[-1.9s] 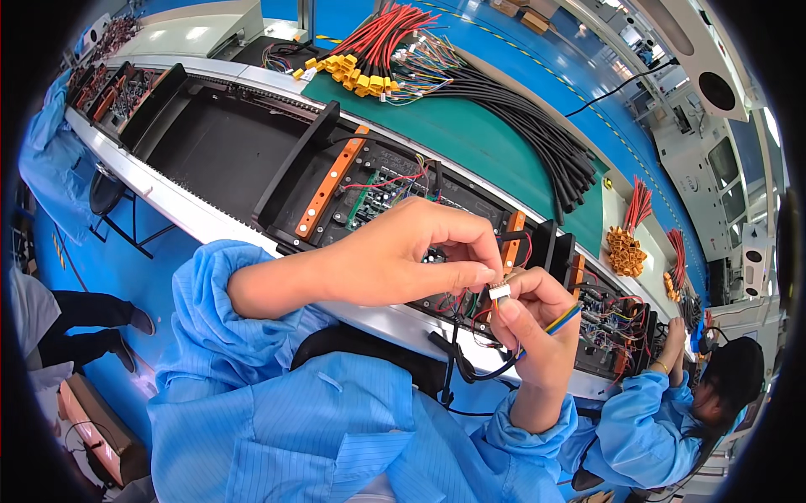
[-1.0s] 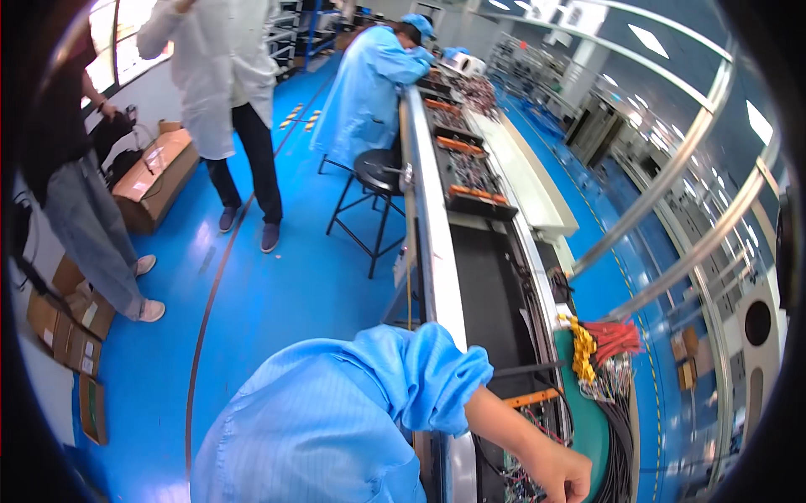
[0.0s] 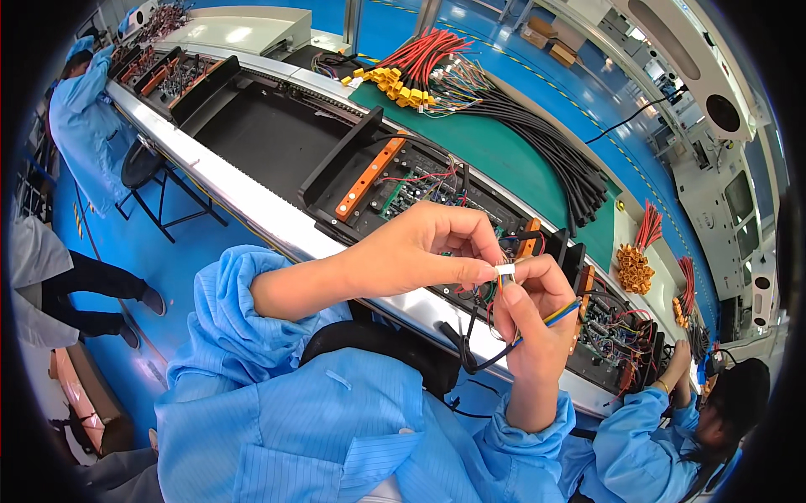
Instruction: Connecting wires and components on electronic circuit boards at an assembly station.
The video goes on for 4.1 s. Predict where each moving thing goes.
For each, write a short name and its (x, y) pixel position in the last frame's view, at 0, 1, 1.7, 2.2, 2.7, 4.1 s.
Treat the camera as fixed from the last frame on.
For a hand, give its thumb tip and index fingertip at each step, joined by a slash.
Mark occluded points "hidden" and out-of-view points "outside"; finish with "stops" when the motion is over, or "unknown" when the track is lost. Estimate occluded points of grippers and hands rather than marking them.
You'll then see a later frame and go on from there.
black cable with colored wires and white connector: (499, 356) (320, 335) (79, 287) (67, 303) (82, 322) (76, 317)
left hand: (484, 283)/(491, 272) (300, 228)/(305, 218) (42, 275)/(43, 272) (37, 300)/(37, 301) (41, 298)/(40, 293) (38, 271)/(38, 266)
right hand: (507, 287)/(512, 277) (395, 305)/(392, 266) (359, 310)/(334, 296) (341, 316)/(315, 306) (335, 316)/(313, 306) (343, 326)/(323, 305)

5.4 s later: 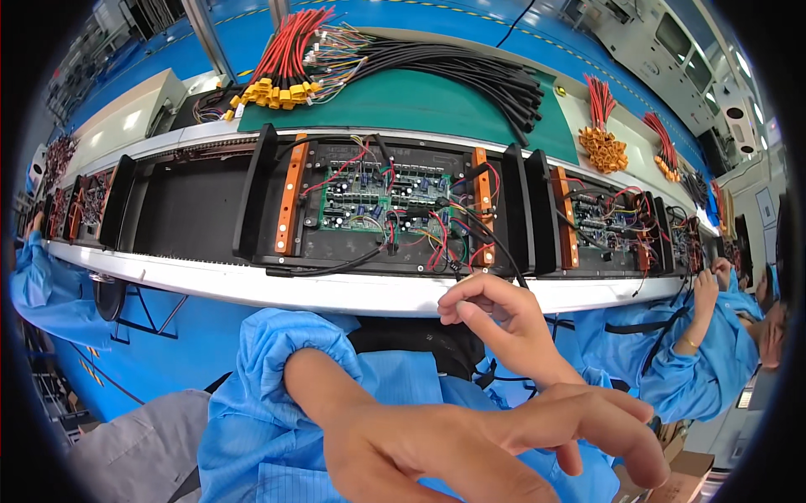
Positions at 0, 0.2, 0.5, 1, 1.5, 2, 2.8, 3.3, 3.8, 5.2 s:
black cable with colored wires and white connector: hidden hidden hidden hidden (432, 51) (437, 24) (445, 150) (445, 284) (364, 359) (470, 321)
left hand: (495, 489)/outside (490, 458)/(489, 500) (399, 277)/(462, 393) (232, 145)/(263, 142) (298, 116)/(351, 81) (370, 121)/(442, 70) (742, 307)/(716, 255) (555, 340)/(543, 325) (486, 402)/(473, 390) (456, 324)/(447, 310)
right hand: (460, 313)/(447, 306) (470, 303)/(456, 296) (514, 127)/(505, 135) (492, 61)/(486, 52) (492, 62)/(486, 52) (503, 21)/(498, 17) (691, 116)/(679, 113) (515, 239)/(516, 229) (518, 396)/(516, 373) (475, 334)/(462, 313)

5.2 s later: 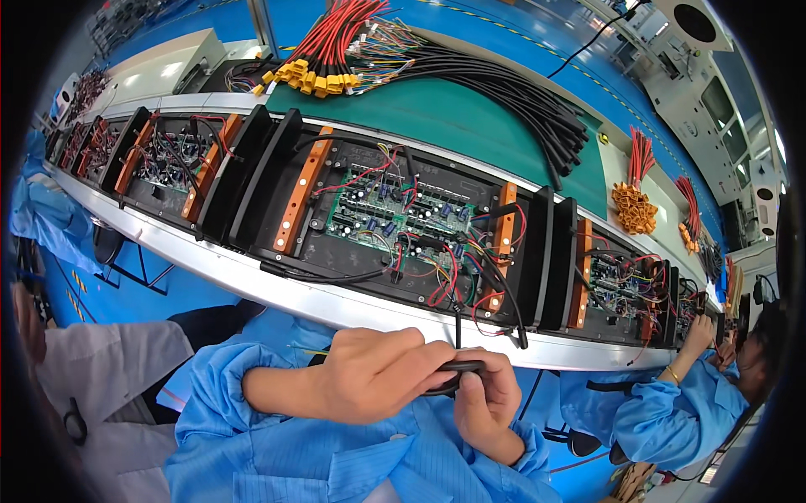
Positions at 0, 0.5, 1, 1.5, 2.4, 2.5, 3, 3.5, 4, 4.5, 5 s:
black cable with colored wires and white connector: (461, 368) (465, 376) (437, 363) (484, 339) hidden hidden hidden hidden hidden hidden hidden
left hand: (446, 370)/(440, 355) (448, 379)/(446, 359) (442, 335)/(431, 350) (471, 336)/(467, 332) (246, 458)/(247, 445) (425, 372)/(414, 369) (412, 360)/(403, 361) (432, 348)/(426, 350) (353, 380)/(348, 372) (285, 350)/(280, 350) (257, 363)/(253, 353)
right hand: (462, 380)/(454, 357) (456, 373)/(442, 356) (457, 366)/(430, 367) (462, 354)/(477, 304) (508, 368)/(496, 351) (513, 356)/(499, 341) (492, 354)/(474, 334) (530, 340)/(501, 324) (365, 421)/(302, 362) (33, 269)/(34, 264) unknown

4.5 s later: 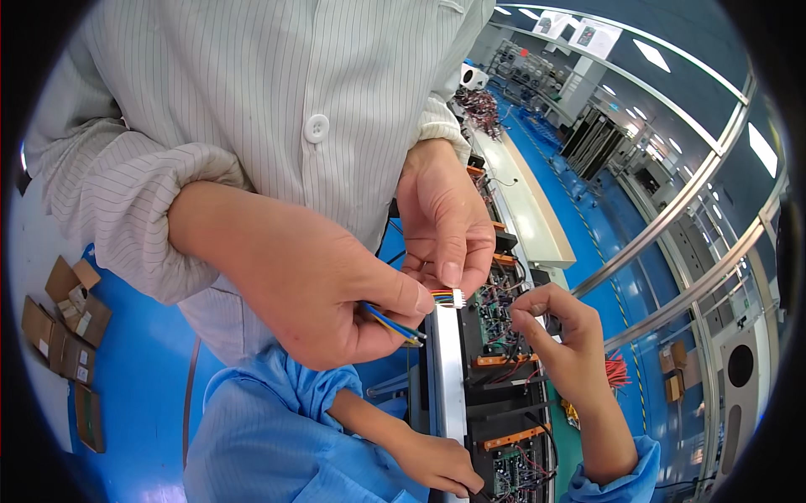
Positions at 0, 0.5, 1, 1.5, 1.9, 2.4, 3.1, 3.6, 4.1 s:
black cable with colored wires and white connector: hidden hidden hidden hidden hidden hidden (637, 469) outside outside
left hand: (467, 489)/(456, 482) (454, 480)/(451, 472) (408, 353)/(408, 355) (385, 204)/(391, 220) (425, 328)/(432, 334) (486, 461)/(489, 457) (624, 482)/(617, 486) outside outside
right hand: (523, 319)/(525, 318) (493, 294)/(514, 314) (495, 301)/(523, 324) (527, 351)/(546, 371) (546, 395)/(558, 412) (556, 413)/(562, 431) outside outside outside

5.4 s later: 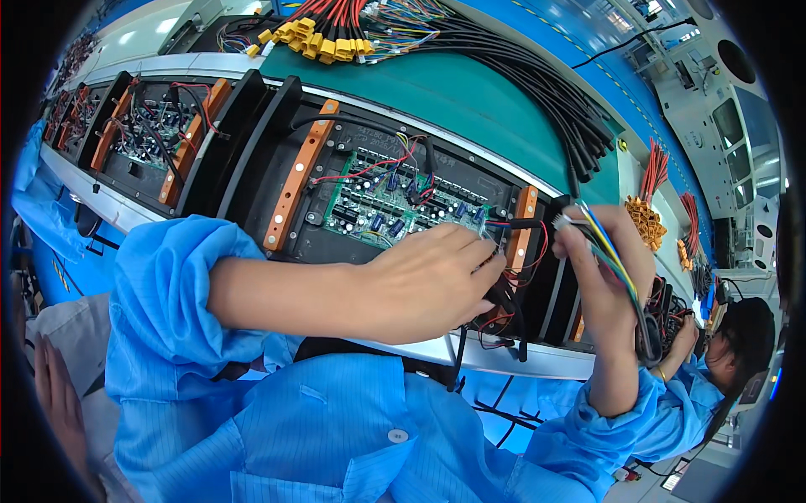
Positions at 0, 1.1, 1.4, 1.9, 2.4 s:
black cable with colored wires and white connector: (642, 321) (567, 261) (561, 260) (557, 264) (553, 261)
left hand: (477, 298)/(492, 268) (453, 334)/(486, 283) (452, 338)/(484, 284) stops
right hand: (566, 237)/(568, 220) (492, 238)/(488, 229) stops

